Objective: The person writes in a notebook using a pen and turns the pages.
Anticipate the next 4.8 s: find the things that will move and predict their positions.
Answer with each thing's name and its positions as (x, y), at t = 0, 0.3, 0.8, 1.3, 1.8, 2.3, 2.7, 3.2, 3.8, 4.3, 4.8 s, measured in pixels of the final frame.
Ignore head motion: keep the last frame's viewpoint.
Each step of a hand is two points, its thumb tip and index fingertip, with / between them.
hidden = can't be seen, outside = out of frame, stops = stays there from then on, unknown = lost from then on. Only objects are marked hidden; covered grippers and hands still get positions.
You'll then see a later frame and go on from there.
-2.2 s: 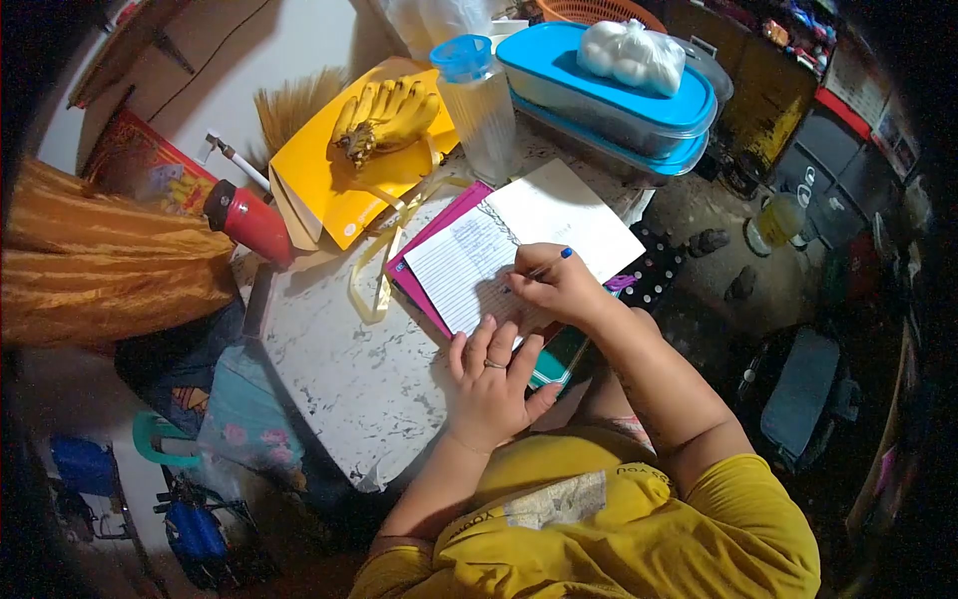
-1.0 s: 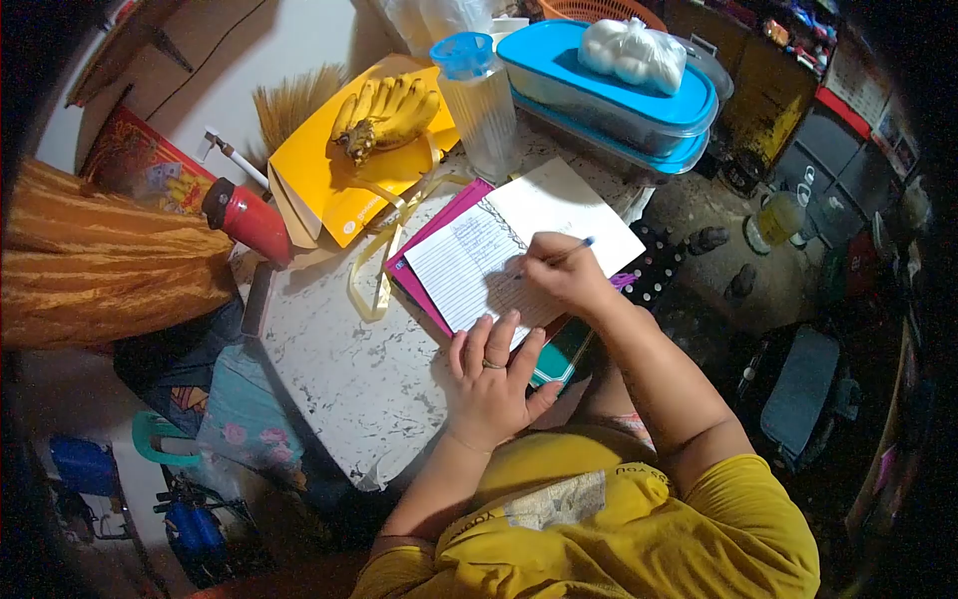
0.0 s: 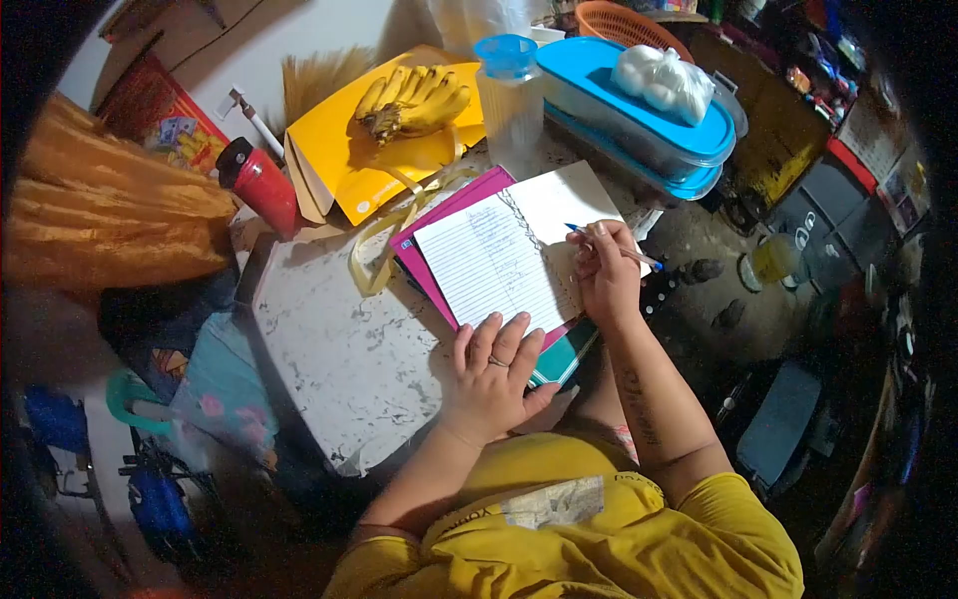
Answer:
blue ballpoint pen: (615, 247) (589, 232) (586, 231) (581, 232) (579, 235) (567, 241) stops
left hand: (555, 381)/(536, 336) (552, 370)/(528, 325) (536, 365)/(515, 314) (479, 336)/(473, 290) (435, 270)/(415, 248) (442, 280)/(425, 248) (439, 278)/(423, 248) (437, 280)/(422, 248) (440, 282)/(423, 250) (438, 282)/(421, 250) (448, 275)/(420, 237)
right hand: (599, 222)/(594, 225) (564, 216)/(563, 222) (557, 217)/(559, 221) (549, 220)/(552, 222) (547, 225)/(550, 226) (537, 231)/(541, 234) (540, 236)/(539, 235) (537, 237)/(538, 238) stops

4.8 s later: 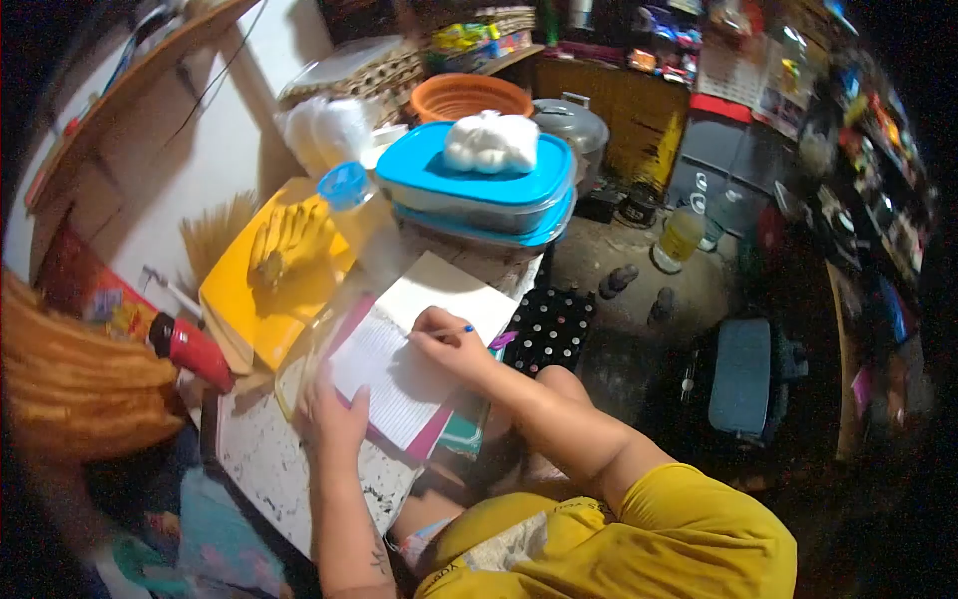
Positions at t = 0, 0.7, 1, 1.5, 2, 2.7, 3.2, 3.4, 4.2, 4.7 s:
blue ballpoint pen: (442, 332) (430, 327) (433, 335) (435, 339) (440, 324) (438, 328) (438, 327) (456, 307) (467, 301) (438, 337)
right hand: (411, 339)/(417, 337) (408, 333)/(412, 335) (408, 348)/(413, 343) (410, 354)/(419, 354) (412, 325)/(416, 325) (412, 343)/(417, 336) (417, 341)/(414, 335) (435, 307)/(433, 305) (449, 301)/(447, 294) (413, 349)/(416, 346)

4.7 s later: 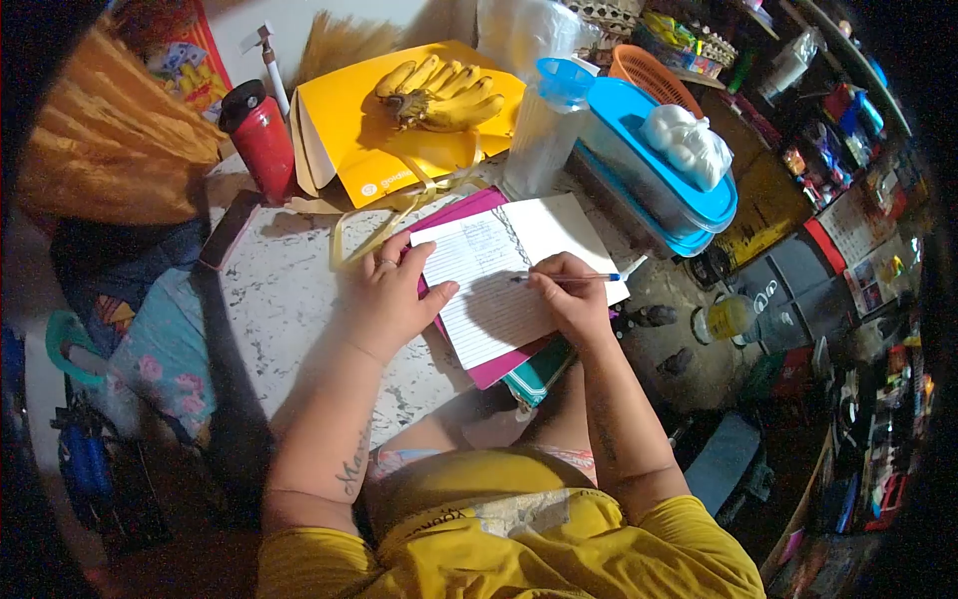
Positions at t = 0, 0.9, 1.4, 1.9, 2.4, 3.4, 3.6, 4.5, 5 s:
blue ballpoint pen: (567, 279) (598, 273) (615, 269) (611, 272) (605, 277) (551, 284) stops
right hand: (537, 275)/(537, 273) (582, 258)/(578, 261) (615, 254)/(601, 250) (608, 256)/(600, 251) (590, 262)/(588, 258) (517, 282)/(526, 293) (516, 284)/(525, 295) (521, 293)/(528, 290) (524, 287)/(531, 289)

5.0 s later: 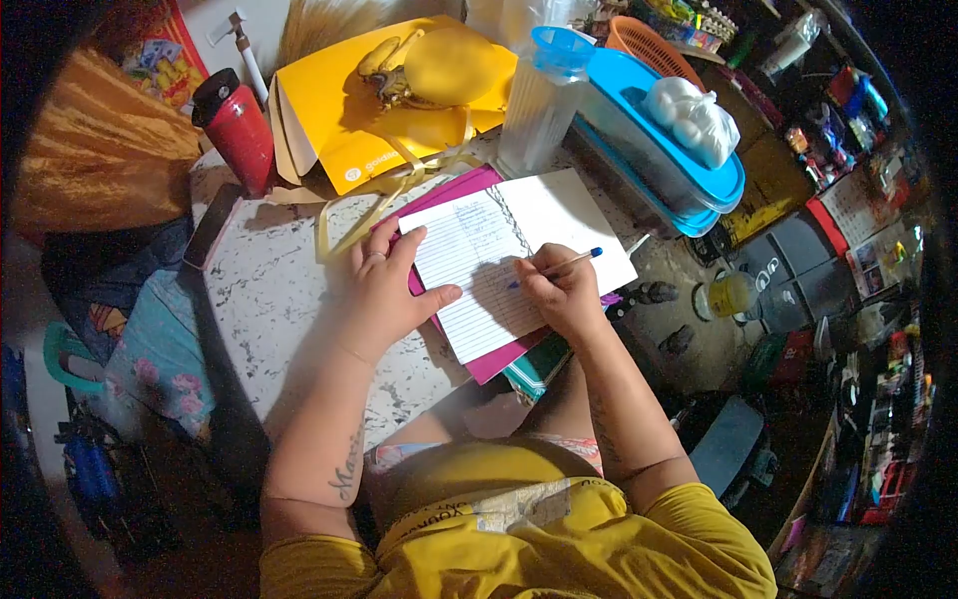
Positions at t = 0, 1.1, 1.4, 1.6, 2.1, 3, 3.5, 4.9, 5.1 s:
blue ballpoint pen: (555, 268) (564, 266) (565, 268) (566, 269) (573, 267) (606, 254) stops
right hand: (522, 272)/(529, 275) (527, 263)/(537, 274) (529, 263)/(540, 274) (531, 262)/(542, 277) (533, 261)/(547, 272) (596, 226)/(578, 224) stops

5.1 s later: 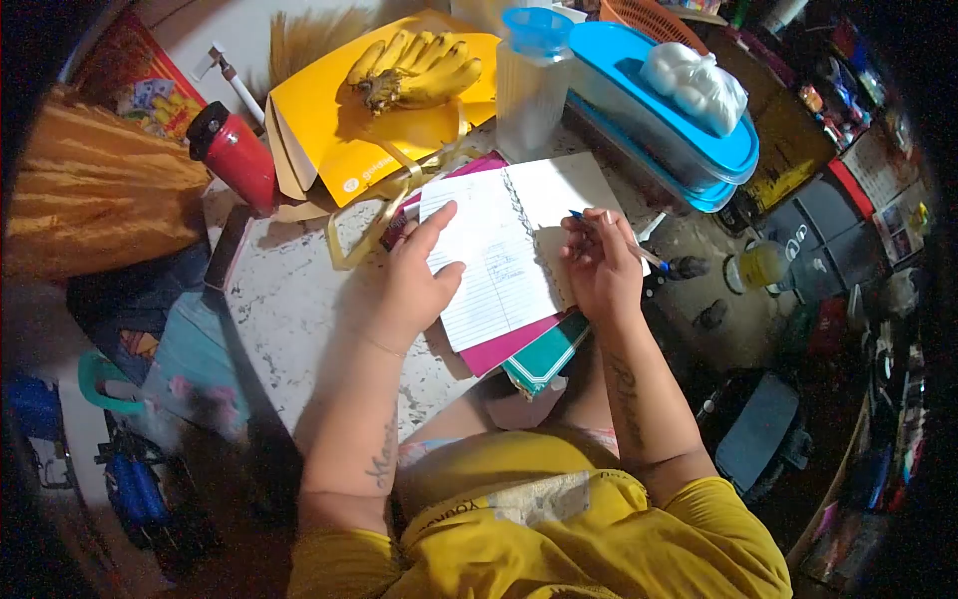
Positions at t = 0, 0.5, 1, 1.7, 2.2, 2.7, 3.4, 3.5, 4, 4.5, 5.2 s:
blue ballpoint pen: (618, 240) (618, 241) (616, 242) (617, 249) (618, 250) (618, 250) (619, 251) (619, 251) (616, 251) (598, 260) (548, 266)
right hand: (605, 213)/(588, 213) (604, 215)/(590, 215) (604, 216)/(586, 217) (595, 222)/(590, 217) (598, 224)/(591, 223) (599, 222)/(591, 221) (599, 226)/(592, 224) (599, 226)/(592, 224) (593, 231)/(590, 227) (558, 251)/(563, 252) (506, 265)/(522, 277)

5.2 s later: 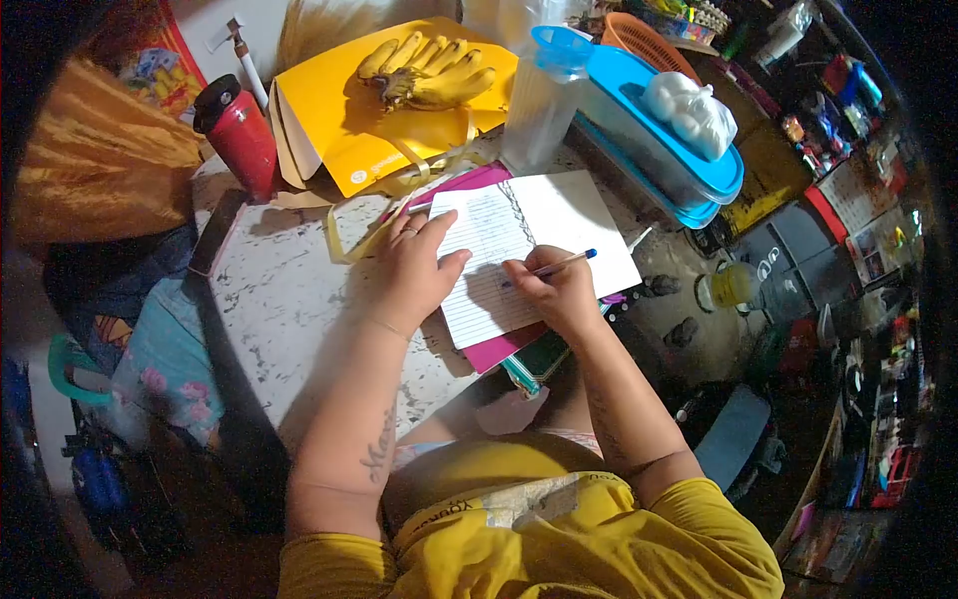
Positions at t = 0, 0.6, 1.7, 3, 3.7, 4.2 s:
blue ballpoint pen: (549, 270) (557, 267) (560, 269) (627, 257) (627, 259) (616, 263)
right hand: (510, 267)/(523, 279) (513, 267)/(526, 283) (520, 263)/(533, 281) (627, 235)/(613, 231) (623, 234)/(609, 233) (598, 241)/(590, 240)

